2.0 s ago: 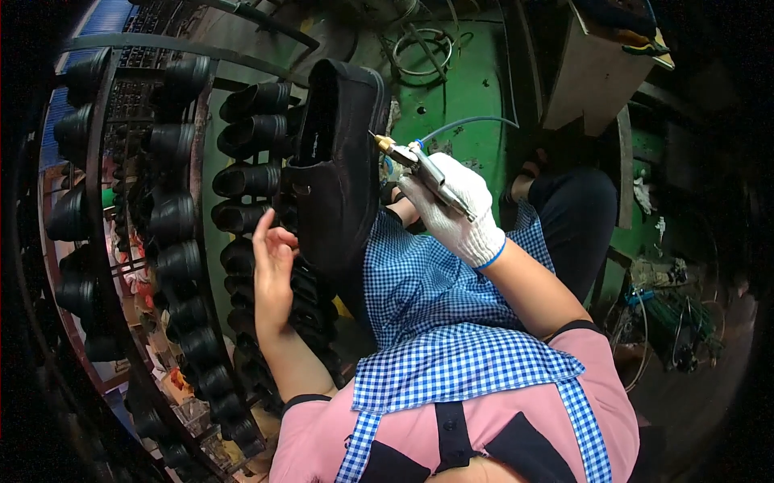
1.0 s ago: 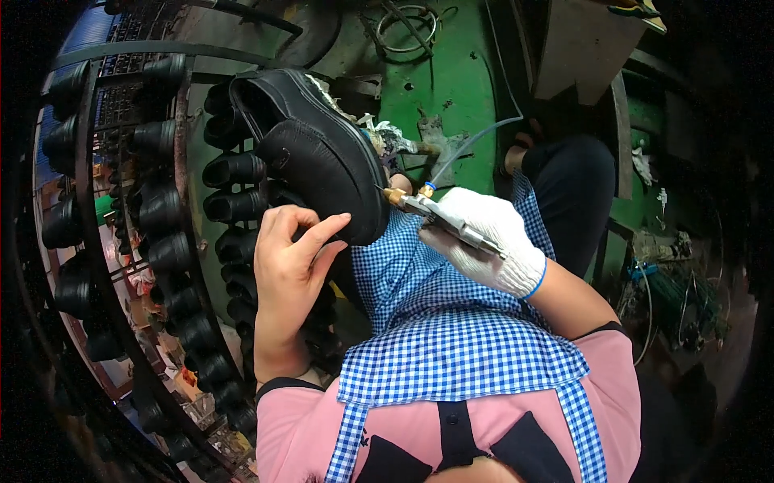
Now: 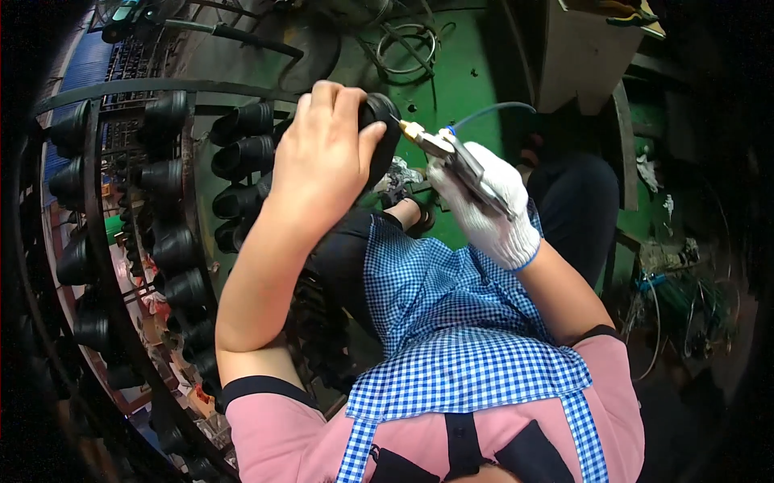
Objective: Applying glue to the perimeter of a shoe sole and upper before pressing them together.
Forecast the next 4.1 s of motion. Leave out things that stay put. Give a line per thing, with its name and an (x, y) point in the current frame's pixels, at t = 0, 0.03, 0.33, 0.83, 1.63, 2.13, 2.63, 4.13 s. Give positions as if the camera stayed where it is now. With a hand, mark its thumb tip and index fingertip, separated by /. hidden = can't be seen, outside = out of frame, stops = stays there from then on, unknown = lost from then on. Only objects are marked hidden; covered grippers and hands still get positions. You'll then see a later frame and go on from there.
metal glue gun with blue hose: (452, 157) (447, 152) (390, 136) (378, 184) (384, 241) (404, 266) (478, 211) (419, 152)
black slip-on shoe: (363, 145) (361, 147) (313, 179) (309, 190) (314, 188) (316, 184) (321, 179) (135, 376)
tape-wrapped rotating shoe stand: (347, 199) (347, 200) (347, 218) (352, 204) (357, 172) stops
left hand: (374, 127)/(355, 101) (370, 120)/(349, 97) (326, 87)/(295, 85) (308, 87)/(278, 94) (294, 88)/(270, 98) (288, 86)/(268, 97) (291, 87)/(269, 97) (136, 382)/(126, 383)
right hand: (430, 181)/(437, 168) (426, 173)/(433, 161) (370, 155)/(378, 141) (361, 200)/(366, 187) (370, 259)/(384, 247) (390, 278)/(398, 269) (444, 244)/(451, 220) (402, 162)/(399, 121)

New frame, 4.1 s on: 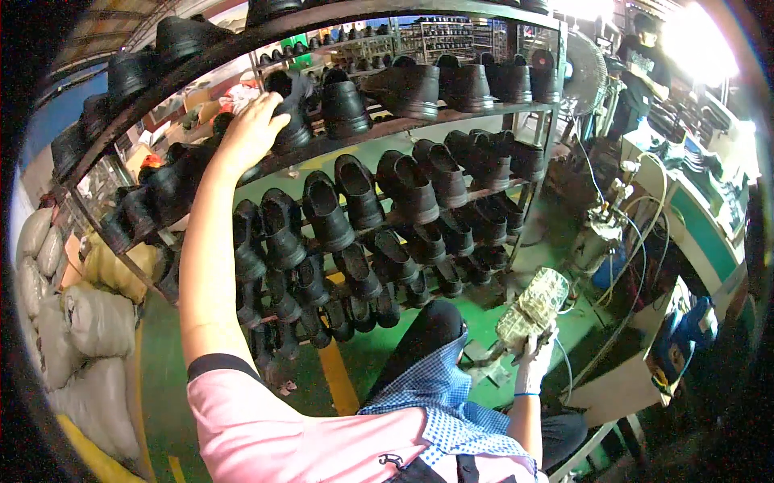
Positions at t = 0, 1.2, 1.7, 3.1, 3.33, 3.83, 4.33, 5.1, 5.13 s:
metal glue gun with blue hose: (541, 342) (545, 343) (542, 340) (534, 402) (536, 393) (535, 392) (537, 400) (531, 391) (531, 392)
black slip-on shoe: (227, 133) (230, 154) (287, 234) (543, 310) (543, 310) (543, 309) (541, 308) (534, 304) (534, 305)
left hand: (287, 112)/(277, 92) (229, 171)/(219, 135) (295, 360)/(256, 334) (506, 345)/(525, 348) (508, 345)/(529, 348) (510, 347)/(530, 349) (507, 349)/(532, 352) (499, 341)/(522, 346) (499, 341)/(523, 346)
right hand: (532, 336)/(551, 321) (535, 338)/(556, 324) (531, 338)/(550, 320) (526, 400)/(523, 389) (526, 391)/(525, 385) (524, 387)/(525, 385) (528, 395)/(532, 388) (521, 388)/(524, 381) (520, 390)/(522, 384)

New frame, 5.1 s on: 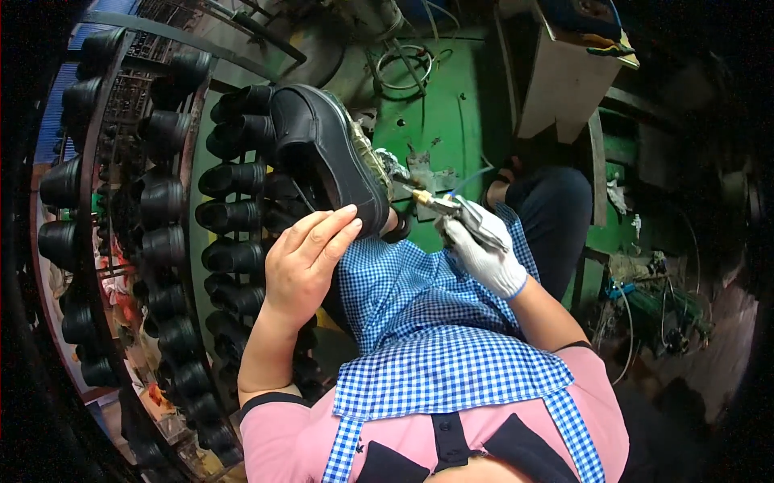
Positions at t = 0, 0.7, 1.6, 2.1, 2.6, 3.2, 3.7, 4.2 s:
metal glue gun with blue hose: (457, 214) (445, 224) (541, 195) (510, 228) (497, 222) (451, 225) (444, 224) (452, 235)
left hand: (337, 241)/(356, 222) (341, 238)/(364, 220) (433, 279)/(438, 256) (440, 199)/(452, 194) (415, 270)/(404, 261) (326, 247)/(358, 220) (341, 234)/(366, 209) (348, 228)/(374, 204)
right hand: (441, 228)/(438, 216) (423, 240)/(422, 227) (523, 200)/(521, 188) (497, 233)/(484, 218) (477, 231)/(469, 222) (428, 243)/(432, 235) (423, 241)/(429, 222) (430, 248)/(442, 232)

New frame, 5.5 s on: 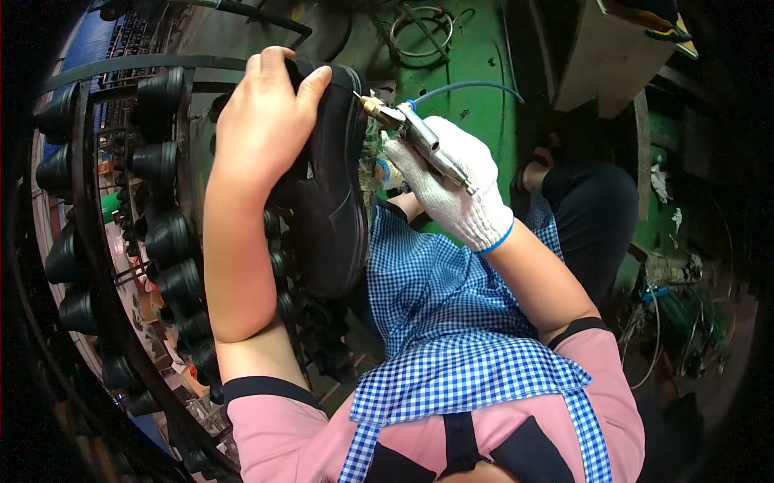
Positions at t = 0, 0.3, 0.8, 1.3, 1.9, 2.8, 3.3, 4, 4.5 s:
metal glue gun with blue hose: (416, 135) (402, 182) (420, 224) (446, 257) (490, 268) (494, 156) (435, 142) (410, 197) (404, 240)
black slip-on shoe: (327, 181) (321, 184) (321, 184) (327, 191) (335, 184) (390, 134) (332, 174) (321, 176) (326, 168)
tape-wrapped rotating shoe stand: (368, 181) (364, 135) (364, 135) (355, 143) (349, 142) (361, 189) (366, 207) (368, 197) (326, 135)
left hand: (319, 74)/(281, 56) (250, 190)/(226, 154) (322, 295)/(289, 248) (343, 290)/(334, 254) (374, 263)/(399, 225) (403, 136)/(380, 82) (361, 85)/(312, 72) (327, 72)/(279, 79) (319, 68)/(276, 84)
right hand: (387, 155)/(398, 143) (379, 200)/(383, 174) (396, 241)/(403, 222) (424, 275)/(440, 259) (476, 282)/(481, 270) (464, 175)/(470, 159) (408, 159)/(420, 145) (390, 212)/(394, 194) (387, 251)/(395, 239)

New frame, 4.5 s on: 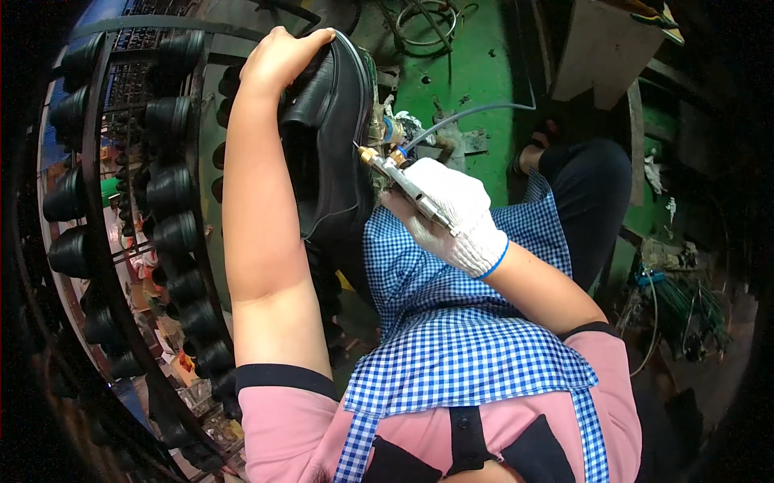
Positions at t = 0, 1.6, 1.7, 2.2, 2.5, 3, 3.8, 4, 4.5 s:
metal glue gun with blue hose: (405, 186) (502, 182) (507, 202) (497, 206) (493, 207) (516, 166) (509, 111) (505, 100) (478, 99)
black slip-on shoe: (329, 135) (328, 144) (327, 143) (328, 144) (328, 144) (326, 144) (370, 148) (258, 253) (143, 411)
left hand: (333, 36)/(289, 52) (383, 198)/(398, 141) (378, 198)/(393, 142) unknown
right hand: (388, 196)/(396, 184) (477, 185)/(470, 172) (486, 211)/(479, 197) (472, 221)/(468, 207) (466, 221)/(465, 208) (485, 179)/(485, 145) (504, 103)/(483, 98) (489, 108)/(478, 88) (469, 104)/(459, 71)

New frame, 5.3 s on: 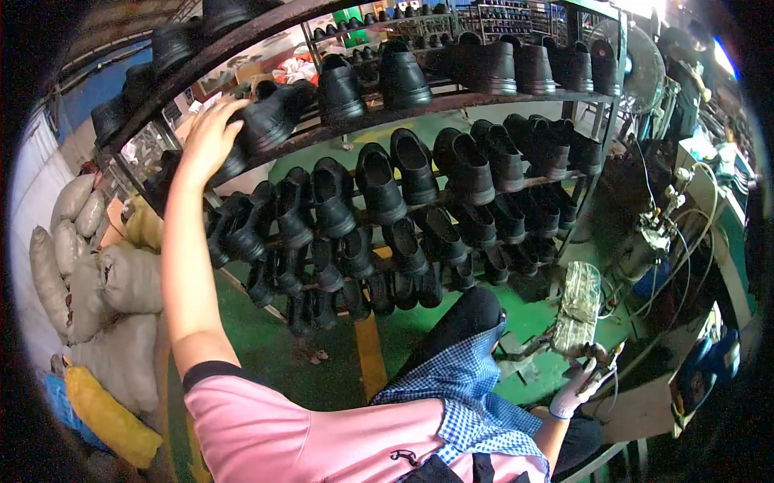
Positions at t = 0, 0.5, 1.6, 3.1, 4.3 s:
metal glue gun with blue hose: (601, 368) (602, 373) (563, 362) (562, 390) (599, 378)
black slip-on shoe: (225, 157) (229, 146) (571, 291) (577, 304) (609, 327)
tape-wrapped rotating shoe stand: (578, 308) (578, 308) (578, 308) (590, 318) hidden
left hand: (242, 123)/(246, 101) (227, 140)/(214, 127) (545, 335)/(542, 325) (538, 340)/(561, 344) (611, 328)/(626, 311)
right hand: (594, 360)/(606, 354) (591, 358)/(608, 349) (549, 357)/(578, 346) (550, 385)/(553, 385) (592, 370)/(592, 372)

